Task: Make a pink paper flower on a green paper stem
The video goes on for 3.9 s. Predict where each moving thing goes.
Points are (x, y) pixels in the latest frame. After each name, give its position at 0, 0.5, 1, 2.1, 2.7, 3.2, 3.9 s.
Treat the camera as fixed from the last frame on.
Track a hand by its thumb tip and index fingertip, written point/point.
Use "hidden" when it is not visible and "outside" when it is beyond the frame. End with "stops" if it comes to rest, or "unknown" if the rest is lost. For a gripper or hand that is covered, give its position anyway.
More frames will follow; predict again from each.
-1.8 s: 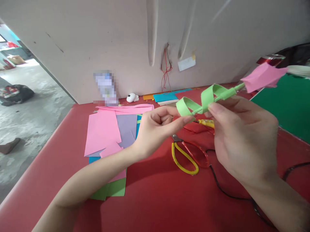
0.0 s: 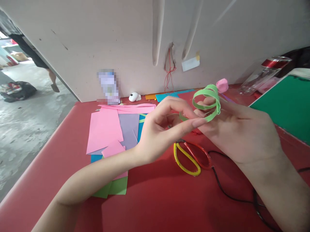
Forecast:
pink paper star flower on green spiral stem: (212, 100) (213, 106) (223, 101) (196, 98) stops
left hand: (205, 117)/(193, 125) (203, 125)/(193, 128) (209, 117)/(180, 138) (171, 100)/(162, 107) (170, 108)/(165, 107) (168, 106)/(168, 108) (171, 109)/(160, 114)
right hand: (210, 94)/(210, 95) (209, 98)/(200, 102) (217, 96)/(213, 114) (194, 103)/(195, 105) (191, 105)/(191, 105) (194, 102)/(194, 101) (192, 102)/(192, 102)

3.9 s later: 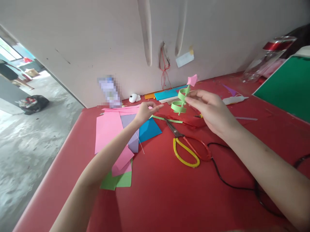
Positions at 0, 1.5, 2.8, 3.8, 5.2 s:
left hand: (166, 107)/(157, 112) (182, 119)/(181, 120) (160, 104)/(168, 103) (168, 108)/(173, 112) (160, 106)/(153, 115)
right hand: (183, 98)/(183, 99) (188, 93)/(189, 96) (189, 94)/(187, 95) (182, 98)/(181, 100) (189, 95)/(188, 96)

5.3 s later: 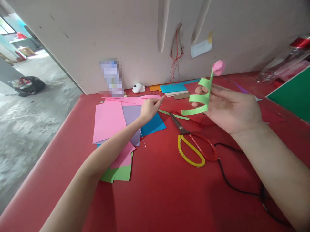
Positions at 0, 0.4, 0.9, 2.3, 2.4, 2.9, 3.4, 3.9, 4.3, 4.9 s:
pink paper star flower on green spiral stem: (208, 88) (220, 78) (229, 70) (223, 73) (224, 73) (228, 70) (209, 83) (195, 90) (198, 88) (201, 94)
left hand: (166, 97)/(157, 108) (173, 86)/(187, 104) (196, 101)/(199, 99) (198, 99)/(194, 102) (198, 99)/(194, 102) (174, 84)/(189, 96) (178, 90)/(191, 99) (197, 103)/(197, 100) (198, 105)/(189, 94) (200, 110)/(194, 96)
right hand: (206, 88)/(204, 88) (215, 87)/(218, 82) (222, 79)/(222, 80) (216, 83)/(216, 80) (215, 83)/(215, 81) (218, 82)/(220, 81) (205, 90)/(204, 88) (194, 95)/(193, 96) (196, 92)/(196, 91) (204, 87)/(204, 90)

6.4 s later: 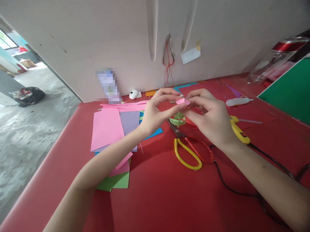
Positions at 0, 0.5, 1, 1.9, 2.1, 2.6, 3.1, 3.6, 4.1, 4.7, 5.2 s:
pink paper star flower on green spiral stem: (179, 113) (184, 112) (185, 116) (175, 119) (170, 123) (164, 127) (166, 124) (162, 126) (158, 133) (156, 134) (156, 134)
small pink paper square: (123, 160) (123, 160) (123, 160) (123, 160) (123, 160) (115, 157) (121, 151) (158, 141) stops
left hand: (186, 104)/(183, 103) (187, 104)/(187, 105) (185, 98)/(183, 102) (131, 117)/(134, 115) (114, 147)/(120, 143) (120, 168)/(118, 156) (113, 162)/(117, 158) (151, 155)/(154, 151) stops
right hand: (178, 106)/(179, 109) (187, 102)/(183, 110) (181, 104)/(181, 108) (171, 109)/(173, 111) (167, 115)/(168, 116) (163, 121)/(162, 119) (167, 119)/(167, 116) (163, 121)/(164, 120) (159, 130)/(159, 128) (156, 132)/(160, 132) (156, 134)/(159, 131)

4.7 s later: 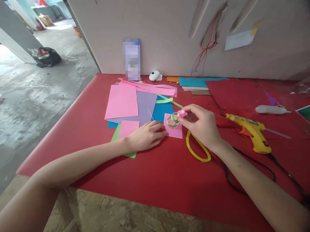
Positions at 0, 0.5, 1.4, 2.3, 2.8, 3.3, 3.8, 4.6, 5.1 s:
pink paper star flower on green spiral stem: (175, 119) (174, 119) (176, 118) (181, 116) (185, 112) (183, 112) (177, 106) stops
small pink paper square: (173, 126) (173, 126) (173, 126) (173, 126) (173, 126) (173, 130) (172, 129) (180, 121) (181, 119)
left hand: (162, 137)/(167, 135) (162, 137)/(167, 135) (161, 137)/(167, 135) (161, 136)/(167, 134) (162, 136)/(167, 134) (164, 138)/(165, 137) (161, 130)/(166, 130) (172, 125)/(157, 135) (164, 115)/(160, 117)
right hand: (177, 116)/(181, 117) (175, 119)/(180, 116) (177, 115)/(179, 114) (179, 113)/(182, 108) (182, 109)/(186, 106) (183, 106)/(189, 108) (186, 107)/(189, 102) (197, 112)/(201, 120) (196, 116)/(200, 117)

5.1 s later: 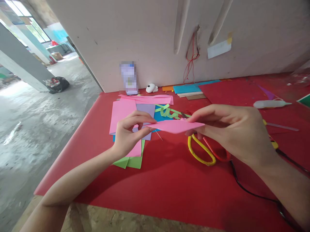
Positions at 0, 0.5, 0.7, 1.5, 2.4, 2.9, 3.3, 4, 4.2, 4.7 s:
small pink paper square: (174, 126) (173, 113) (173, 113) (162, 120) (168, 131) (171, 132) (176, 145) (166, 137) (166, 142) (166, 144)
left hand: (157, 125)/(155, 127) (161, 132)/(164, 136) (164, 154)/(174, 129) (164, 126)/(158, 137) (160, 125)/(152, 141) (159, 133)/(166, 130) (158, 127)/(171, 142) (171, 144)/(162, 137) (174, 152)/(168, 142) (168, 142)/(168, 144)
right hand: (184, 123)/(188, 124) (182, 115)/(186, 115) (181, 116)/(187, 116) (181, 127)/(187, 126) (171, 130)/(179, 135) (176, 128)/(168, 116) (179, 130)/(174, 135) (171, 137)/(171, 142) (174, 139)/(173, 145) (176, 142)/(174, 147)

